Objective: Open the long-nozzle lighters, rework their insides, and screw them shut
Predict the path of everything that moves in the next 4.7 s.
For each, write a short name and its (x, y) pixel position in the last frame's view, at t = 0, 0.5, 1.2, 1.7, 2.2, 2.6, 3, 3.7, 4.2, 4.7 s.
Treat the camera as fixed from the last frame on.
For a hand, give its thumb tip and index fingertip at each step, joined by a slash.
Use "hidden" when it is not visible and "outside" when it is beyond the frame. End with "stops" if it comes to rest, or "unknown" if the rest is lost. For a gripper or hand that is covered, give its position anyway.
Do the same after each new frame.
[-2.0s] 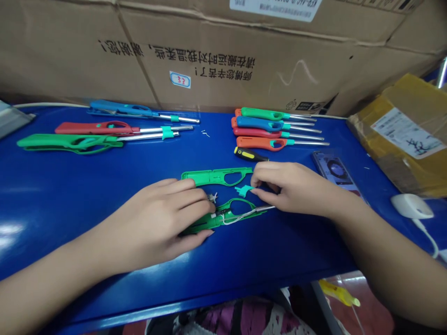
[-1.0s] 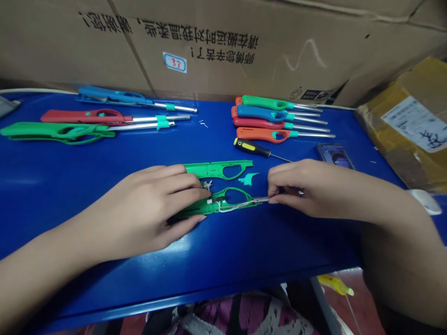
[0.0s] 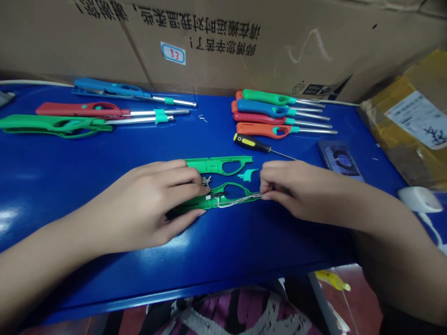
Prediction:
left hand: (204, 208)/(211, 199) (204, 208)/(212, 195) (206, 202)/(213, 196) (205, 204)/(213, 198) (206, 206)/(211, 202) (206, 208)/(209, 205) stops
right hand: (268, 191)/(270, 199) (257, 203)/(247, 197) (249, 207)/(248, 213) (244, 201)/(243, 205) (244, 202)/(235, 207) (243, 208)/(233, 207) (243, 206)/(234, 206) (246, 208)/(237, 209) (243, 205)/(237, 206) (241, 204)/(237, 206)

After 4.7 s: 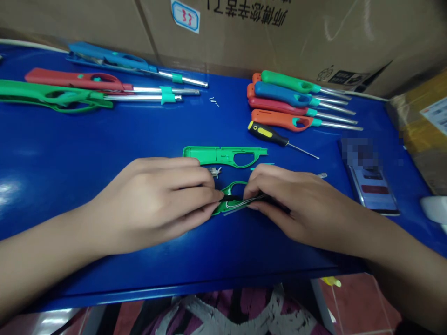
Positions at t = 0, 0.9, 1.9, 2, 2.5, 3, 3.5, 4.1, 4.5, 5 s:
left hand: (215, 204)/(217, 202) (219, 203)/(220, 203) (217, 203)/(216, 201) (217, 203)/(217, 202) (220, 201)/(219, 201) (217, 203)/(218, 202) (218, 203)/(219, 205) (215, 203)/(225, 193) stops
right hand: (254, 201)/(248, 202) (259, 199)/(251, 204) (256, 196)/(252, 201) (256, 196)/(253, 201) (260, 199)/(257, 208) (261, 197)/(257, 204) (261, 196)/(257, 199) (260, 197)/(248, 193) (258, 195)/(233, 181) (268, 172)/(263, 167)

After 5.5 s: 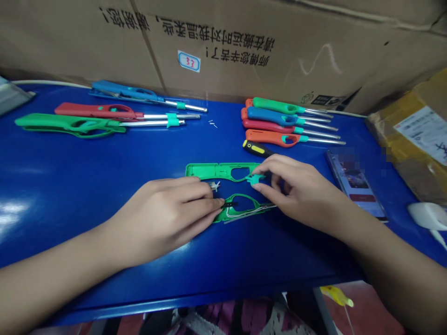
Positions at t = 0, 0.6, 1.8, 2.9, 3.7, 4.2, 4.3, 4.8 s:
small teal plastic trigger: (255, 179) (245, 197) (238, 206) (236, 208) (237, 209) (235, 211) (235, 211) (240, 208)
left hand: (218, 213)/(223, 207) (217, 213)/(221, 208) (216, 211)/(217, 211) (220, 212)/(216, 211) (222, 214)/(217, 211) (219, 221)/(220, 211) (219, 229)/(224, 208) (220, 221)/(229, 207)
right hand: (257, 185)/(253, 179) (246, 192)/(243, 200) (237, 203)/(237, 211) (244, 208)/(245, 217) (251, 218)/(253, 223) (246, 217)/(251, 220) (246, 218)/(251, 218) (244, 214)/(253, 212)

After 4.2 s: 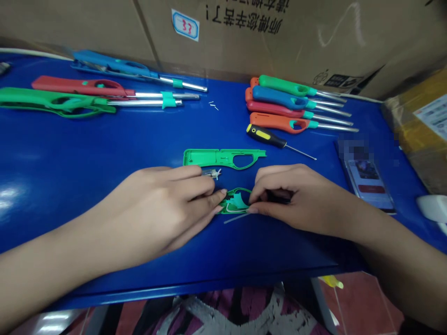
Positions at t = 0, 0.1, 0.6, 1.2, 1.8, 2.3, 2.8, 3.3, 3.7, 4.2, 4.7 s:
opened green long-nozzle lighter body: (229, 206) (227, 205) (230, 202) (230, 196) (235, 197) (235, 195) (234, 191) (235, 191) (232, 191) (229, 190) (220, 191)
small teal plastic trigger: (237, 200) (237, 200) (242, 197) (244, 192) (244, 191) (239, 185) (239, 185) (239, 185) (239, 185) (239, 185) (243, 187)
clear lighter fuel tank: (212, 174) (212, 174) (212, 174) hidden hidden hidden hidden hidden hidden hidden (201, 172)
left hand: (220, 211)/(221, 200) (220, 219)/(225, 197) (221, 211)/(230, 196) (223, 204)/(236, 179) (222, 205)/(237, 190) (222, 203)/(236, 189) (218, 199)/(233, 186) (218, 199)/(233, 185) (219, 200)/(229, 187) (219, 198)/(225, 189) (197, 171)/(199, 170)
right hand: (249, 207)/(254, 210) (248, 207)/(254, 208) (247, 203)/(256, 201) (247, 185)/(253, 192) (250, 189)/(253, 193) (255, 176)/(262, 186) (268, 188)/(266, 193) (271, 180)/(273, 185) (251, 203)/(245, 199) (248, 199)/(248, 200) (247, 201)/(256, 203)

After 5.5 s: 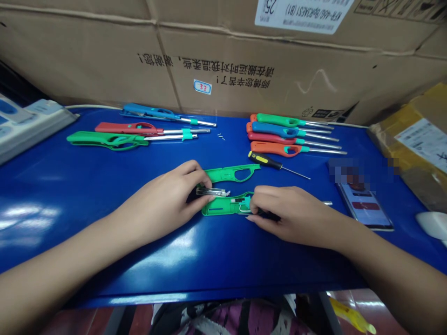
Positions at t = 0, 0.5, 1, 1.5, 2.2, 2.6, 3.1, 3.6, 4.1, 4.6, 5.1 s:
clear lighter fuel tank: (210, 192) (221, 194) (226, 194) (227, 196) (229, 197) (230, 197) stops
left hand: (214, 195)/(209, 190) (225, 193)/(226, 194) (229, 191)/(231, 192) (229, 194)/(232, 194) (229, 197)/(233, 194) (229, 198)/(235, 193) (231, 198)/(235, 195) (233, 198)/(236, 196) stops
right hand: (251, 216)/(260, 220) (254, 212)/(259, 215) (252, 204)/(251, 209) (252, 204)/(253, 211) (254, 204)/(253, 212) (252, 204)/(252, 212) (252, 204)/(252, 212) (250, 203)/(251, 212) (249, 202)/(251, 211) (253, 192)/(254, 199) (250, 194)/(250, 200)

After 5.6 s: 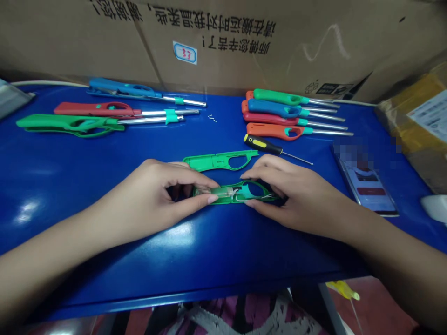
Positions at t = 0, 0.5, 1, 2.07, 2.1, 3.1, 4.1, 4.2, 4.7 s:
opened green long-nozzle lighter body: (229, 195) (229, 195) (227, 194) (236, 190) stops
left hand: (218, 199)/(223, 192) (215, 197)/(221, 195) (212, 197)/(217, 195) (215, 206)/(239, 197) (215, 206)/(239, 197) (215, 199)/(218, 201) (220, 208)/(238, 192) stops
right hand: (252, 201)/(242, 185) (251, 199)/(241, 185) (249, 213)/(227, 192) (261, 189)/(248, 185) (263, 188)/(251, 184) (275, 191)/(276, 193) (263, 192)/(273, 194) (263, 193)/(272, 195) (268, 192)/(274, 195)

